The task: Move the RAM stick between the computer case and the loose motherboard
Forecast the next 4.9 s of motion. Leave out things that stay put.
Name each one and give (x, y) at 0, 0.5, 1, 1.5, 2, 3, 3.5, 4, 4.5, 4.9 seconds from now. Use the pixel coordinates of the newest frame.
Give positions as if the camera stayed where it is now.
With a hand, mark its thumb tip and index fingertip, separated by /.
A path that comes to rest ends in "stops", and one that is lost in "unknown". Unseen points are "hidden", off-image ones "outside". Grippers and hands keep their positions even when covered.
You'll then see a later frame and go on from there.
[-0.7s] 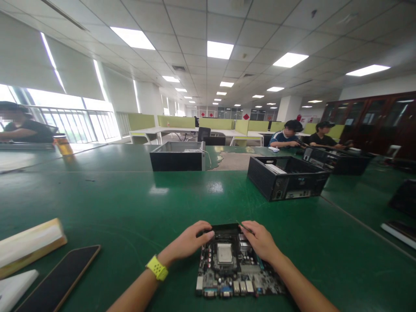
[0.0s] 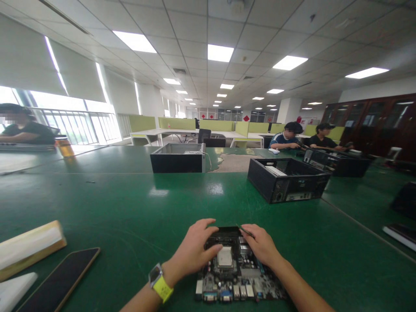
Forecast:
black motherboard: (237, 269) (231, 253) (153, 206) (143, 207) stops
open black computer case with blue fan: (287, 180) (288, 179) (287, 179) (274, 201) (235, 243) stops
slim green RAM stick with white label: (248, 232) (276, 175) (281, 172) (251, 192) (244, 205) hidden hidden hidden hidden hidden
green RAM stick: (228, 231) (215, 224) (146, 193) (136, 194) stops
left hand: (221, 248)/(221, 233) (259, 287)/(259, 277) (170, 211)/(172, 212) (227, 190)/(230, 185) (215, 222)/(205, 225) unknown
right hand: (243, 231)/(238, 231) (273, 179)/(273, 180) (282, 173)/(283, 178) (252, 195)/(256, 204) (235, 214)/(244, 227) (241, 212)/(239, 210) (243, 213)/(242, 210) (244, 216)/(243, 212) stops

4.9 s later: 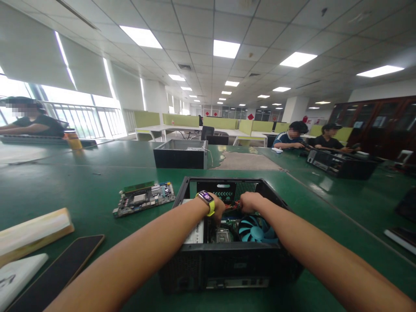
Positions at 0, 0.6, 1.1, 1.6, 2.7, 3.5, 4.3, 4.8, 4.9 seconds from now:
black motherboard: (145, 199) (145, 199) (145, 199) (145, 199) (144, 199) (182, 205) (235, 242) (232, 245) (233, 244)
open black computer case with blue fan: (231, 237) (231, 237) (231, 237) (231, 237) (235, 235) (274, 189) (287, 179) stops
slim green RAM stick with white label: hidden hidden hidden hidden hidden hidden (265, 199) (249, 218) (248, 218)
green RAM stick: (138, 186) (138, 186) (138, 186) (138, 186) (137, 187) (177, 191) (220, 217) stops
left hand: (217, 231)/(217, 224) (216, 233)/(217, 222) (218, 233)/(218, 224) (218, 234)/(221, 223) (162, 204)/(157, 196) (202, 223)/(195, 206) (247, 258)/(241, 249) (213, 235)/(210, 228) (213, 233)/(210, 225)
right hand: (245, 213)/(243, 209) (241, 212)/(239, 209) (242, 213)/(240, 210) (241, 212)/(239, 210) outside/(154, 309) (240, 215)/(235, 208) (259, 204)/(253, 204) (243, 222)/(236, 217) (241, 223)/(235, 216)

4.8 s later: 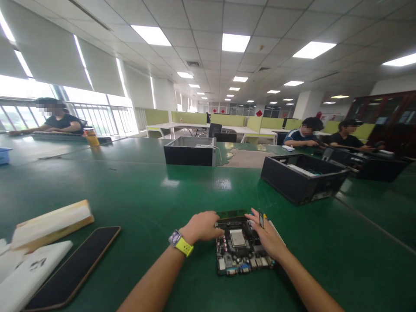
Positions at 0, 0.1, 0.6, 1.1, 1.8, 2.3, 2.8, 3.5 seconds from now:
black motherboard: (244, 244) (245, 243) (245, 243) (245, 243) (246, 242) (246, 240) (190, 201) (155, 192)
open black computer case with blue fan: (304, 178) (304, 178) (304, 178) (304, 178) (304, 178) (303, 178) (302, 179) (292, 200)
slim green RAM stick with white label: (261, 218) (259, 217) (254, 216) (252, 217) (255, 217) (286, 172) (296, 167) (264, 196)
green RAM stick: (231, 214) (231, 214) (233, 215) (233, 217) (231, 218) (227, 220) (178, 191) (147, 180)
left hand: (224, 233)/(220, 225) (225, 231)/(221, 223) (227, 229)/(221, 218) (228, 231)/(222, 220) (256, 258)/(250, 241) (269, 269)/(264, 254) (200, 210)/(202, 206) (228, 184)/(228, 175)
right hand: (254, 221)/(247, 215) (253, 222)/(246, 215) (249, 223)/(247, 209) (249, 223)/(247, 211) (250, 222)/(247, 211) (293, 178)/(290, 175) (298, 169)/(299, 170) (264, 197)/(261, 192)

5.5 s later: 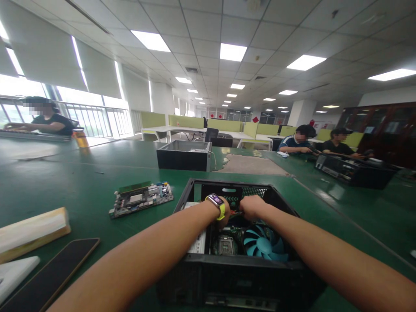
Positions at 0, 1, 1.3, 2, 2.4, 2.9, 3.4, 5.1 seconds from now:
black motherboard: (142, 200) (141, 199) (141, 199) (193, 224) (228, 255) (224, 255) (224, 256) (187, 214)
open black computer case with blue fan: (239, 247) (239, 247) (239, 243) (286, 193) (293, 183) (293, 183) (293, 183) hidden
slim green RAM stick with white label: hidden hidden hidden hidden (288, 195) (254, 223) (251, 223) hidden
green RAM stick: (134, 187) (134, 186) (134, 186) (186, 203) (216, 221) (216, 222) (216, 223) (177, 198)
right hand: (247, 216)/(245, 214) outside/(150, 299) (152, 301)/(150, 302) (261, 221)/(255, 213) (279, 201)/(273, 205) (240, 225)/(232, 224) (239, 226)/(233, 221) unknown

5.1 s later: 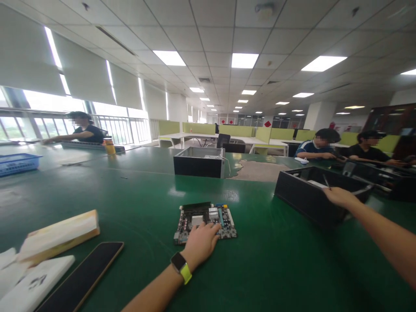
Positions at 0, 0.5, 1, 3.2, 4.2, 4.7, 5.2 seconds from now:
black motherboard: (205, 223) (171, 205) (170, 206) (170, 206) (170, 206) (191, 219) (250, 267)
open black computer case with blue fan: hidden (321, 196) (320, 202) (270, 266) (279, 259) (313, 206) (324, 196)
slim green RAM stick with white label: hidden (334, 190) (330, 199) hidden hidden hidden (279, 209)
green RAM stick: (196, 206) (165, 193) (167, 193) (167, 193) (165, 193) (188, 203) (237, 233)
left hand: (219, 236)/(222, 229) (183, 210)/(185, 207) (203, 204)/(203, 200) (258, 240)/(254, 235) (184, 208)/(179, 207) (203, 231)/(200, 231) outside/(259, 289)

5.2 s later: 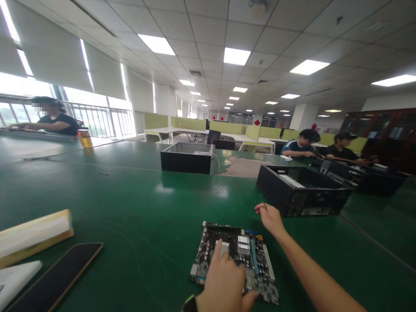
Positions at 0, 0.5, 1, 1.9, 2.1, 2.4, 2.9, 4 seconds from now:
black motherboard: (235, 260) (231, 263) (231, 263) (231, 263) (231, 263) (231, 263) (231, 263) (155, 202)
slim green RAM stick with white label: (264, 204) (249, 226) (247, 226) (247, 226) (247, 226) (246, 226) (248, 226) hidden
green RAM stick: (224, 228) (224, 228) (223, 226) (223, 226) (223, 225) (223, 226) (223, 226) (151, 188)
left hand: (258, 299)/(243, 279) (207, 242)/(211, 232) (207, 237)/(212, 226) (208, 241)/(214, 227) (209, 242)/(214, 227) (211, 242)/(216, 227) outside/(258, 292) (168, 208)/(172, 207)
right hand: (263, 208)/(256, 210) (245, 225)/(239, 232) (244, 227)/(237, 229) (244, 227)/(237, 229) (244, 227)/(237, 229) (244, 227)/(237, 230) (245, 225)/(239, 228) (285, 185)/(291, 183)

